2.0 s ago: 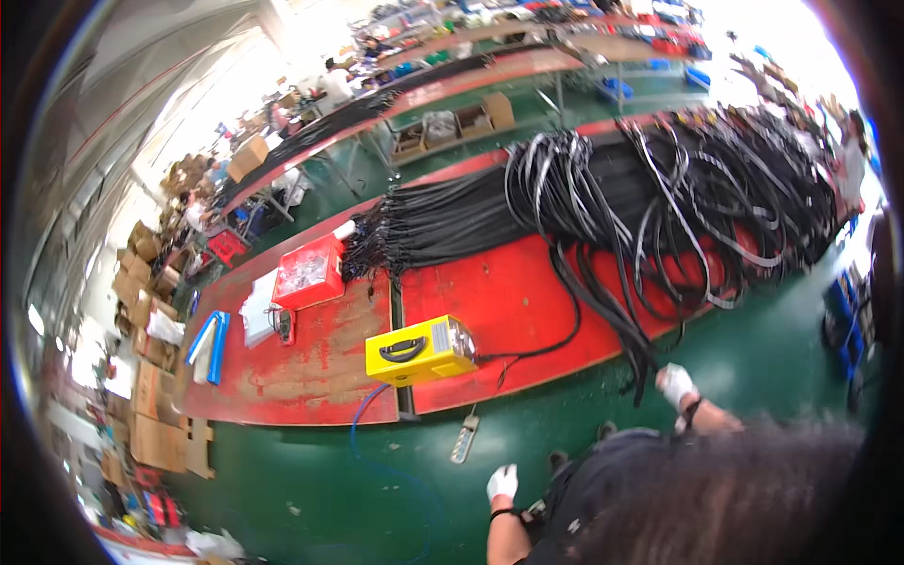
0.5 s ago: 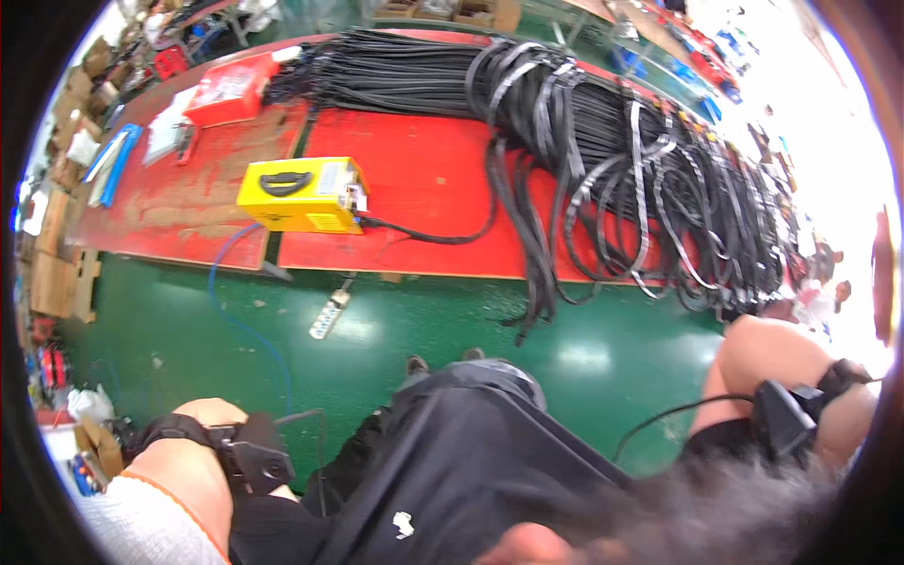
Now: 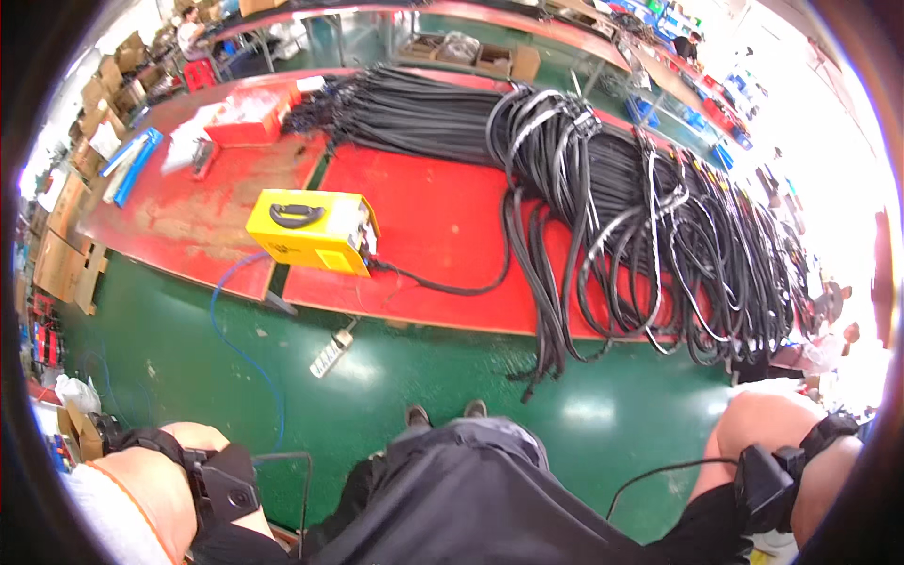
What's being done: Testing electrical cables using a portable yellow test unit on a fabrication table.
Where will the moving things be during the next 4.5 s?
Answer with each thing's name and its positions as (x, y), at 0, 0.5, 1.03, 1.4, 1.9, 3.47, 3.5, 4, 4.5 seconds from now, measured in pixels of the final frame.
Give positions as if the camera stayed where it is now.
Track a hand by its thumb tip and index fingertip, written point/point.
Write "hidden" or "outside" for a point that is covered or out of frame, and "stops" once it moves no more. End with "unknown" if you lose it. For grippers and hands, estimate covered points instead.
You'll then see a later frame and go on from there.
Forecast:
black sleeved cable with connector and thin lead: (506, 268) (506, 268) (506, 268) (516, 276) (517, 314) (524, 320) (527, 315) (526, 302) (526, 299)

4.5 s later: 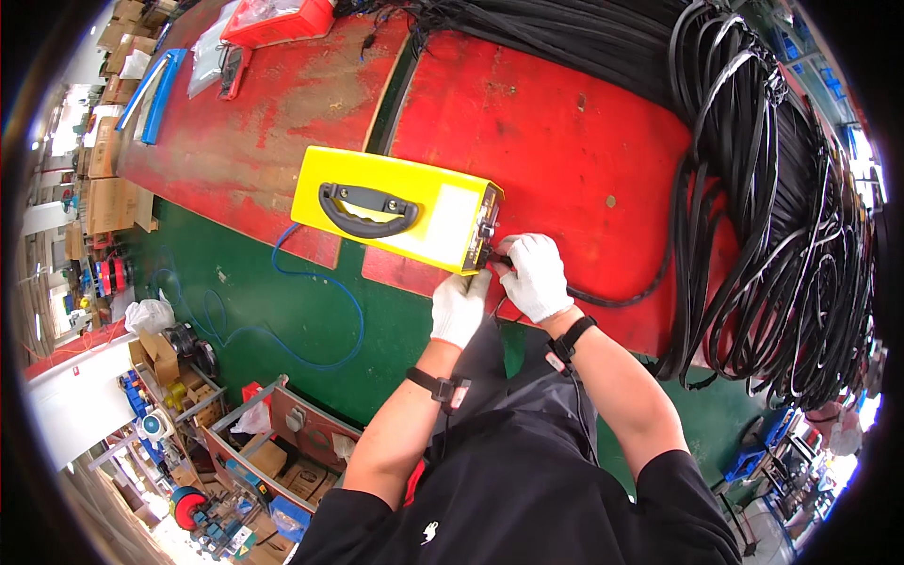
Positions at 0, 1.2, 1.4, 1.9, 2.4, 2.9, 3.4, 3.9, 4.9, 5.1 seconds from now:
black sleeved cable with connector and thin lead: (654, 285) (659, 276) (661, 276) (662, 276) (663, 274) (660, 278) (662, 285) (658, 303) (656, 309) (666, 324)
left hand: (483, 271)/(479, 292) (475, 283)/(474, 272) (473, 279)/(472, 268) (475, 278)/(472, 269) (479, 278)/(474, 268) (480, 280)/(477, 270) (479, 281)/(473, 272) (458, 273)/(456, 267) (447, 264)/(440, 258) (444, 274)/(438, 265)
right hand: (501, 265)/(503, 253) (505, 267)/(513, 260) (533, 260)/(539, 255) (501, 262)/(516, 259) (501, 254)/(510, 252) (503, 256)/(511, 254) (501, 261)/(509, 259) (488, 262)/(495, 252) (482, 262)/(493, 248) (494, 277)/(510, 258)

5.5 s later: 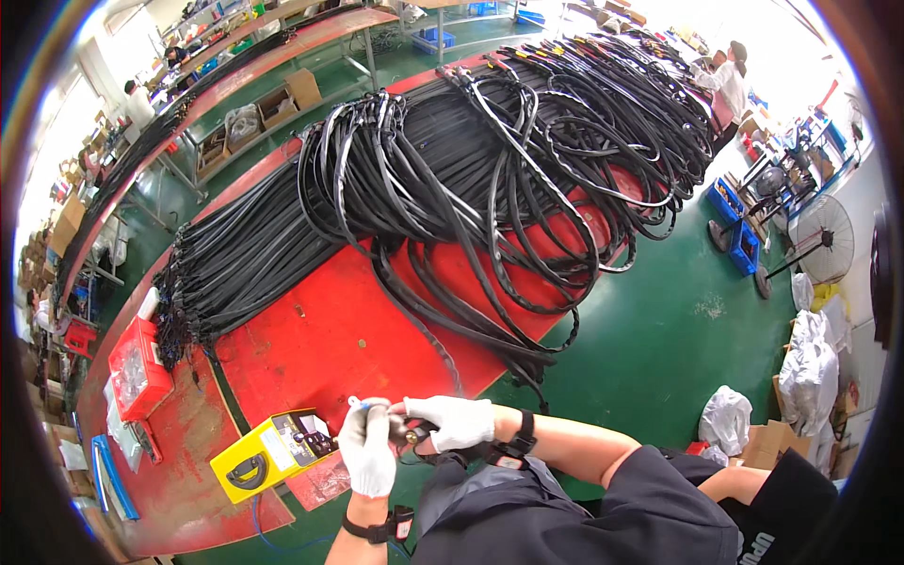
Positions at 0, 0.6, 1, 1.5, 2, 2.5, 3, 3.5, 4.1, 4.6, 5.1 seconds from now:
black sleeved cable with connector and thin lead: (446, 357) (503, 334) (485, 338) (462, 325) (438, 278) hidden hidden hidden hidden hidden hidden
black sleeved cable with connector and thin lead: hidden hidden hidden hidden hidden hidden (316, 303) (287, 325) (279, 294) (315, 260) (337, 275)
left hand: (375, 409)/(383, 408) (544, 373)/(548, 366) (515, 431)/(506, 420) (443, 445)/(440, 440) (399, 441)/(401, 440) (393, 407)/(395, 407) (389, 412)/(392, 411) (380, 405)/(384, 404) (358, 386)/(359, 382) (276, 322)/(292, 309) (346, 280)/(349, 274)
right hand: (418, 448)/(395, 427) (532, 404)/(523, 382) (573, 406)/(567, 403) (531, 393)/(524, 389) (467, 313)/(466, 311) (332, 289)/(322, 280) (342, 294)/(337, 285) (288, 325)/(295, 320) (295, 295)/(299, 296) (360, 255)/(370, 252) (347, 254)/(348, 255)

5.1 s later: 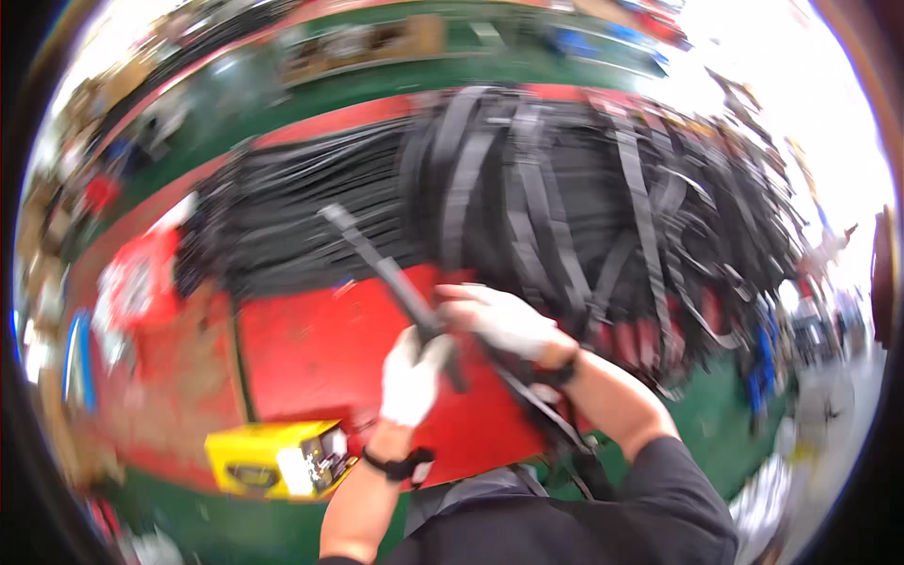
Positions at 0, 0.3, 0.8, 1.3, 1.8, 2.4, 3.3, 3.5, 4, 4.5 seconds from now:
black sleeved cable with connector and thin lead: (431, 328) (483, 358) (484, 382) (476, 400) (460, 415) (471, 401) (467, 400) (481, 400) (489, 395) (489, 393)
left hand: (441, 341)/(444, 330) (468, 387)/(446, 363) (492, 451)/(490, 410) (483, 448)/(490, 437) (455, 470)/(465, 476) (432, 471)/(441, 472) (411, 478)/(418, 481) (407, 478)/(413, 479) stops
right hand: (456, 317)/(448, 301) (462, 317)/(459, 310) (494, 448)/(488, 435) (506, 466)/(495, 447) (423, 485)/(408, 464) (397, 446)/(396, 432) (381, 457)/(378, 441) (384, 455)/(380, 445) (380, 458)/(380, 440) (376, 457)/(380, 440)

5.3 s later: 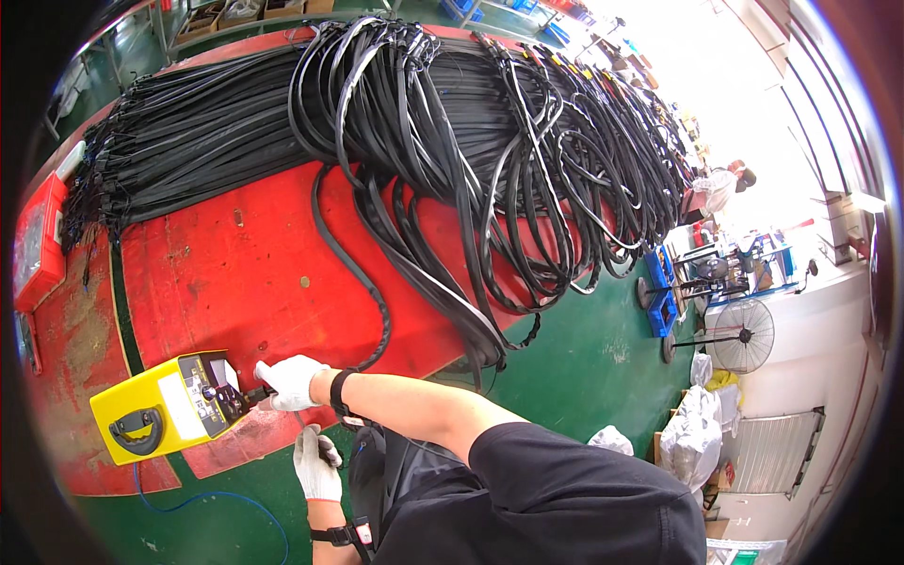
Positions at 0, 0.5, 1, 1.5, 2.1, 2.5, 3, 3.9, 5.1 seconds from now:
black sleeved cable with connector and thin lead: (381, 305) (369, 291) (367, 288) (371, 287) (367, 293) (359, 299) (358, 300) (362, 305) (375, 329)
left hand: (303, 428)/(314, 428) (321, 425)/(330, 425) (329, 437)/(330, 435) (312, 466)/(309, 466) (279, 471)/(276, 466) (249, 479)/(251, 473) (249, 482)/(250, 472) (295, 461)/(296, 447) (285, 432)/(282, 423)
right hand: (266, 400)/(268, 378) (276, 390)/(273, 371) (279, 384)/(279, 368) (278, 382)/(277, 367) (275, 381)/(278, 368) (273, 384)/(274, 369) (269, 379)/(273, 369) (272, 394)/(272, 372) (277, 411)/(275, 404)

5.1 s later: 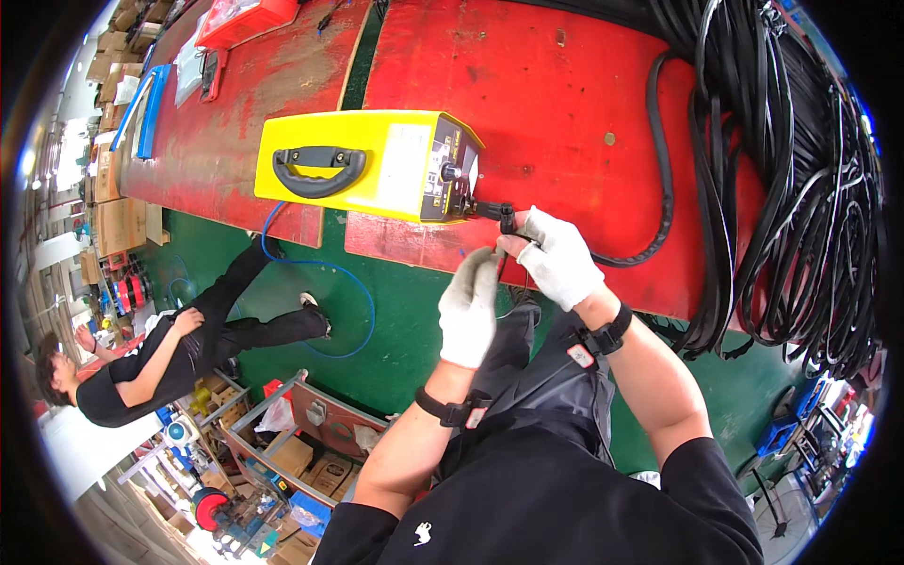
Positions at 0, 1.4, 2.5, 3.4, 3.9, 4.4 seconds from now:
black sleeved cable with connector and thin lead: (661, 237) (661, 231) (663, 216) (664, 212) (664, 231) (660, 231)
left hand: (488, 267)/(489, 256) (370, 255)/(431, 250) (374, 225)/(406, 227) (371, 218)/(415, 238) (365, 213)/(406, 226) (445, 295)/(449, 282)
right hand: (502, 243)/(502, 234) (490, 225)/(494, 214) (483, 222)/(492, 221) (478, 222)/(486, 220) (468, 223)/(474, 218) (505, 254)/(511, 244)

